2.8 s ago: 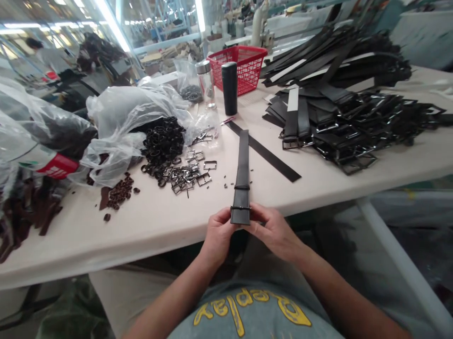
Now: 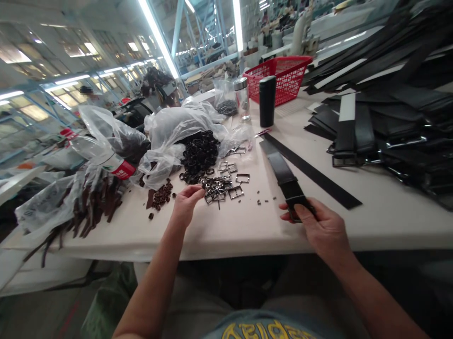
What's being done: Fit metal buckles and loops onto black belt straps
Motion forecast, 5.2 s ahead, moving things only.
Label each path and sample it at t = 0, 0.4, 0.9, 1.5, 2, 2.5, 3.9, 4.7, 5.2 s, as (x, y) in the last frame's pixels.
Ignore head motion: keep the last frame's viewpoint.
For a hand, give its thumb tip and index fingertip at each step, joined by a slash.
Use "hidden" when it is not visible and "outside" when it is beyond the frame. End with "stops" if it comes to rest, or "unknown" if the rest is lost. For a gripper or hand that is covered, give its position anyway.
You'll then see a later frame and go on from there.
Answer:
black belt strap with buckle: (285, 179) (271, 185) (270, 189) (269, 193) (267, 194) (271, 191) (269, 193) (261, 196) (300, 199)
black keeper loop: (202, 187) (263, 207) (273, 210) (281, 219) (278, 224) (280, 220) (288, 213) (290, 217) (338, 227)
left hand: (205, 190)/(204, 192) (265, 214)/(257, 213) (274, 217)/(269, 205) (284, 227)/(281, 219) (277, 227)/(277, 221) (279, 229)/(278, 220) (301, 221)/(290, 204) (294, 212)/(300, 210) (296, 241)/(300, 222)
right hand: (293, 202)/(288, 205) (281, 216)/(278, 221) (276, 219)/(275, 224) (277, 227)/(275, 231) (280, 229)/(274, 230) (281, 224)/(276, 224) (290, 227)/(280, 216) (287, 222)/(278, 212) (341, 240)/(323, 229)

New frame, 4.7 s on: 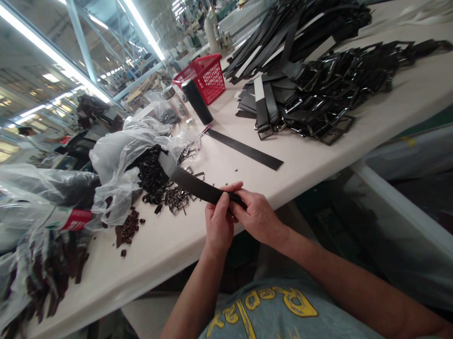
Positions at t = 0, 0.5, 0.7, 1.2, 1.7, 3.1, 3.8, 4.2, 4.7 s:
black belt strap with buckle: (201, 189) (219, 181) (249, 95) hidden hidden hidden hidden hidden hidden
black belt strap: (244, 149) (244, 149) (244, 149) (244, 149) (231, 141) (224, 239) (223, 251) stops
black keeper loop: (229, 197) (248, 191) (291, 115) hidden hidden hidden hidden hidden hidden
left hand: (227, 191)/(234, 188) (233, 214)/(235, 198) unknown
right hand: (229, 201)/(222, 196) (249, 200)/(242, 197) (293, 118)/(288, 125) (314, 51)/(310, 45) (230, 144)/(236, 139) (260, 237)/(263, 232) (222, 262)/(215, 246) (216, 264)/(210, 250) (221, 255)/(224, 259)

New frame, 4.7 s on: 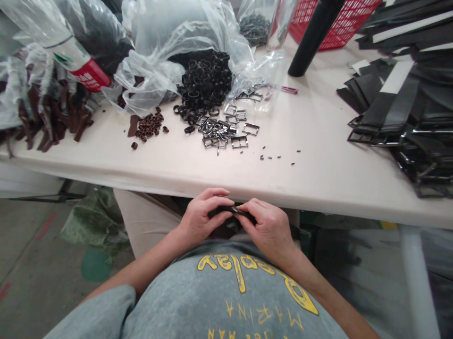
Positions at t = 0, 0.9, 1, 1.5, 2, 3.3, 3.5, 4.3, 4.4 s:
black belt strap: (239, 212) (288, 186) (294, 183) (293, 183) (287, 176) (279, 207) (280, 207) (272, 199) (271, 200)
black keeper loop: (189, 130) (189, 130) (189, 130) (187, 124) (250, 162) (254, 191) (258, 192) (255, 182) (253, 182)
left hand: (229, 212)/(232, 205) (200, 165)/(202, 169) (187, 143)/(190, 145) (191, 128)/(191, 128) (250, 160)/(244, 159) (269, 177)/(258, 186) (271, 177)/(266, 192) (253, 172)/(261, 173) (254, 173)/(260, 173)

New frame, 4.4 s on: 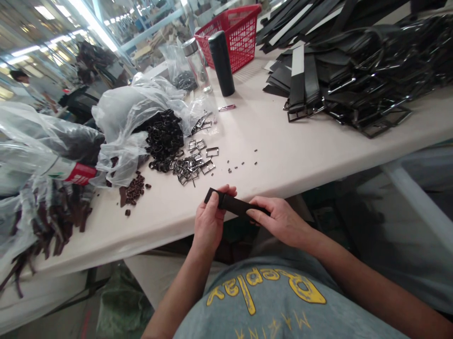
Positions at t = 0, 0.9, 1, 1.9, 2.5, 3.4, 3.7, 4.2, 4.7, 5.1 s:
black belt strap: (242, 208) (243, 212) (242, 211) (256, 200) (261, 198) (248, 207) (244, 201) (245, 206) (251, 206) (249, 207)
black keeper loop: (222, 200) (247, 213) (249, 214) hidden hidden hidden hidden hidden hidden hidden
metal buckle: hidden hidden hidden (191, 178) (193, 206) (193, 207) (213, 201) (220, 196) (227, 204) (227, 206)
left hand: (216, 193)/(226, 189) (219, 202)/(216, 196) (219, 202)/(216, 197) (195, 184)/(197, 180) (194, 219)/(196, 210) (190, 209)/(192, 211) (205, 203)/(210, 209) (214, 198)/(215, 197) (224, 201)/(223, 193) (224, 198)/(226, 200)
right hand: (247, 211)/(247, 217) (243, 219)/(237, 207) (246, 219)/(239, 207) (248, 204)/(248, 194) (250, 201)/(253, 190) (239, 212)/(243, 202) (242, 204)/(242, 204) (244, 207)/(239, 208) (248, 207)/(244, 206) (247, 209)/(244, 208)

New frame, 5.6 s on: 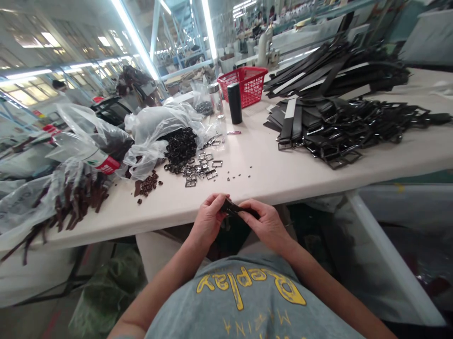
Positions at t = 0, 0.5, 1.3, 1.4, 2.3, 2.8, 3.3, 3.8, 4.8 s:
black belt strap: (242, 210) (240, 209) (224, 214) (226, 213) (218, 215) (217, 217) (217, 219) (213, 213) (235, 229)
metal buckle: (227, 206) (233, 207) (223, 211) (224, 209) (219, 211) (219, 212) (216, 216) (210, 208) (223, 225)
left hand: (223, 194)/(224, 198) (226, 204)/(230, 199) (220, 213)/(218, 208) (222, 214)/(219, 210) (216, 214)/(216, 213) (218, 217)/(219, 216) (210, 211)/(216, 208) (186, 207)/(211, 207) (225, 227)/(229, 224)
right hand: (240, 213)/(236, 212) (237, 212)/(234, 211) (221, 222)/(218, 226) (219, 220)/(219, 225) (215, 221)/(217, 228) (214, 221)/(217, 230) (213, 224)/(216, 234) (210, 215)/(215, 227) (236, 227)/(246, 235)

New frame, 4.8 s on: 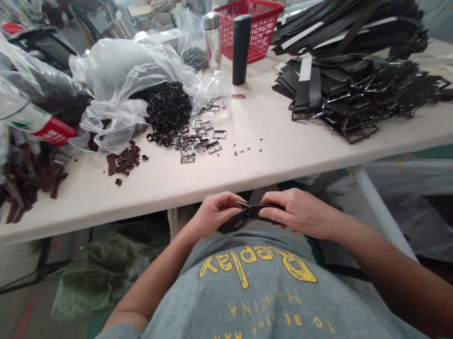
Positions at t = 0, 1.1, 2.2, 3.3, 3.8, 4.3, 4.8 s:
black belt strap: (256, 212) (267, 149) (276, 143) (257, 148) stops
black keeper loop: hidden (263, 165) (280, 161) (262, 165) stops
metal buckle: (241, 208) (261, 188) (274, 187) (266, 193) stops
black keeper loop: hidden hidden hidden hidden hidden (158, 132) (170, 134)
left hand: (246, 211)/(247, 206) (263, 193)/(262, 193) (163, 153)/(166, 152) (169, 143)/(170, 142) (167, 141)/(169, 142) (161, 128)/(162, 135) (173, 134)/(172, 141)
right hand: (259, 210)/(269, 218) (259, 187)/(246, 184) (274, 174)/(266, 178) (261, 183)/(253, 186) (258, 183)/(249, 187) stops

